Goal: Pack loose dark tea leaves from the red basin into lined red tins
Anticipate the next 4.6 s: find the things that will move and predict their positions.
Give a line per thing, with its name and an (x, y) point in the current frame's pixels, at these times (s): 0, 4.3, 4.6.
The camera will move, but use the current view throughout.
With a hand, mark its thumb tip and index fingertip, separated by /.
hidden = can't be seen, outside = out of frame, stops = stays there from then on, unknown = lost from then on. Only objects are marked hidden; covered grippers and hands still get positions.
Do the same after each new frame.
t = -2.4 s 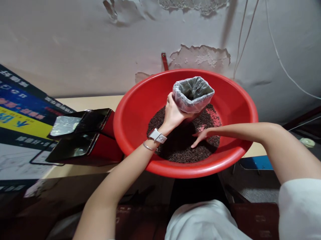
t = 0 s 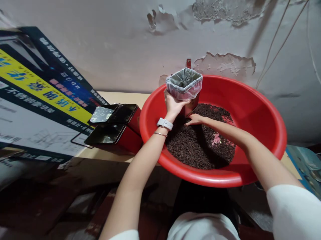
red square tea tin: (185, 93) (206, 118) (205, 117)
clear plastic liner bag: (184, 83) (208, 112) (207, 112)
loose dark tea leaves: (200, 140) (206, 110) (206, 111)
left hand: (189, 102)/(172, 87) (202, 119)/(199, 100) (201, 123)/(195, 99)
right hand: (184, 127)/(184, 119) (207, 147)/(207, 132) (208, 158)/(203, 136)

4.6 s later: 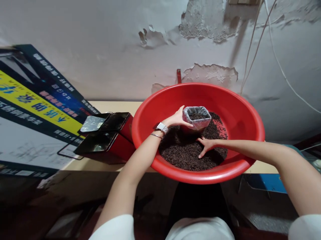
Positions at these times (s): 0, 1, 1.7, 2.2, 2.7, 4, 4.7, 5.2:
loose dark tea leaves: (197, 115) (198, 115) (201, 107) (197, 114) (197, 114) (194, 112) (192, 113) (196, 113)
left hand: (191, 127)/(186, 105) (193, 128)/(189, 106) (196, 124)/(192, 109) (194, 124)/(189, 109) stops
right hand: (200, 161)/(196, 140) (209, 148)/(205, 143) (203, 112)/(200, 105) (211, 115)/(214, 118) unknown

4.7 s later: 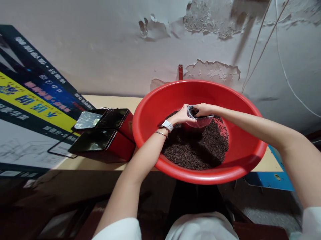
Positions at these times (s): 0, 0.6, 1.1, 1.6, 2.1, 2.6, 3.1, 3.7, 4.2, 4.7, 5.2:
red square tea tin: (198, 119) (198, 118) (198, 118) (198, 118) (198, 119) (198, 118) (197, 118) (198, 118) (197, 119) (249, 97) (313, 144)
clear plastic liner bag: (199, 115) (199, 114) (200, 114) (200, 113) (199, 115) (200, 115) (198, 114) (199, 114) (197, 114) (250, 84) (312, 132)
loose dark tea leaves: (195, 111) (199, 111) (199, 112) (199, 112) (198, 112) (198, 112) (197, 110) (199, 112) (198, 112) (261, 79) outside
left hand: (197, 122)/(191, 108) (196, 121)/(190, 107) (196, 121)/(191, 107) (196, 121)/(191, 107) (197, 121)/(191, 109) (197, 122)/(191, 108) (196, 121)/(190, 107) (195, 123)/(190, 106) (189, 107)/(183, 103) (183, 103)/(178, 104) (191, 104)/(186, 103)
right hand: (196, 117)/(194, 112) (213, 120)/(216, 122) (201, 157)/(196, 143) (208, 131)/(203, 126) (197, 111)/(193, 107) (197, 115)/(194, 111) (199, 115)/(200, 108) (206, 104)/(209, 107) (208, 109)/(207, 113) (265, 86)/(264, 93) outside

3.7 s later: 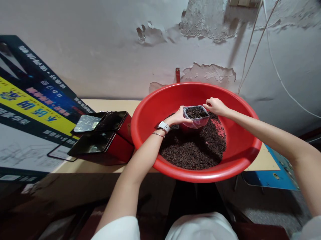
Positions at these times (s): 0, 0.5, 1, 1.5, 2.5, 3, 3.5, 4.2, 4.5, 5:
red square tea tin: (195, 119) (194, 120) (246, 99) (313, 144) (315, 164) (282, 151) (289, 154) stops
clear plastic liner bag: (196, 115) (194, 116) (243, 85) (305, 130) (282, 147) (266, 140) (270, 140) (280, 138) (283, 137) (275, 137)
loose dark tea leaves: (196, 113) (195, 113) (252, 80) (316, 127) (299, 147) (274, 140) (280, 140) (280, 140) hidden hidden
left hand: (192, 124)/(187, 108) (186, 108)/(180, 105) (180, 105)/(175, 106) (188, 105)/(183, 104) (274, 148)/(273, 150) unknown
right hand: (203, 105)/(205, 108) (205, 110)/(204, 114) (257, 87)/(257, 94) outside (267, 122)/(256, 116) (279, 133)/(283, 143) (286, 138)/(289, 135) (299, 144)/(302, 135) (306, 142)/(306, 140) (276, 139)/(275, 133)

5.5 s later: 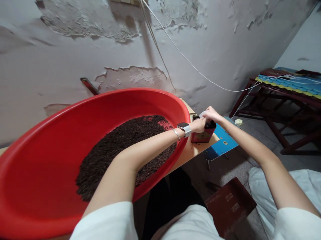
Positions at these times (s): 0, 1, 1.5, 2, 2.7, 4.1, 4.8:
red square tea tin: (203, 133) (202, 132) (203, 133) (204, 133) (202, 132) (216, 129) (220, 137)
black square tin lid: (193, 116) (193, 116) (201, 114) (210, 112) (207, 118) (220, 120) (220, 134)
clear plastic liner bag: (204, 117) (209, 123) (210, 123) (211, 124) hidden hidden hidden
left hand: (202, 126)/(206, 122) (208, 134)/(207, 125) (208, 136)/(208, 125) (213, 134)/(209, 125) (205, 127)/(206, 115) (202, 132)/(209, 118) (200, 135)/(205, 125)

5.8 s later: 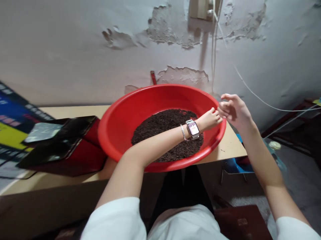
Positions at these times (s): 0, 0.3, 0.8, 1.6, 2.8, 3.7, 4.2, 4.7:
red square tea tin: (65, 159) (65, 159) (65, 159) (10, 167) (220, 101) (189, 111) (223, 124) (298, 190)
black square tin lid: (46, 153) (46, 153) (46, 153) outside (255, 107) (221, 126) hidden hidden
clear plastic liner bag: hidden hidden hidden hidden hidden (193, 112) (225, 115) outside
right hand: (223, 93)/(222, 99) (188, 108)/(188, 108) (184, 114)/(184, 113) (185, 108)/(186, 107) (251, 105)/(252, 104) (222, 131)/(221, 131) (259, 120)/(261, 115) outside/(319, 184)

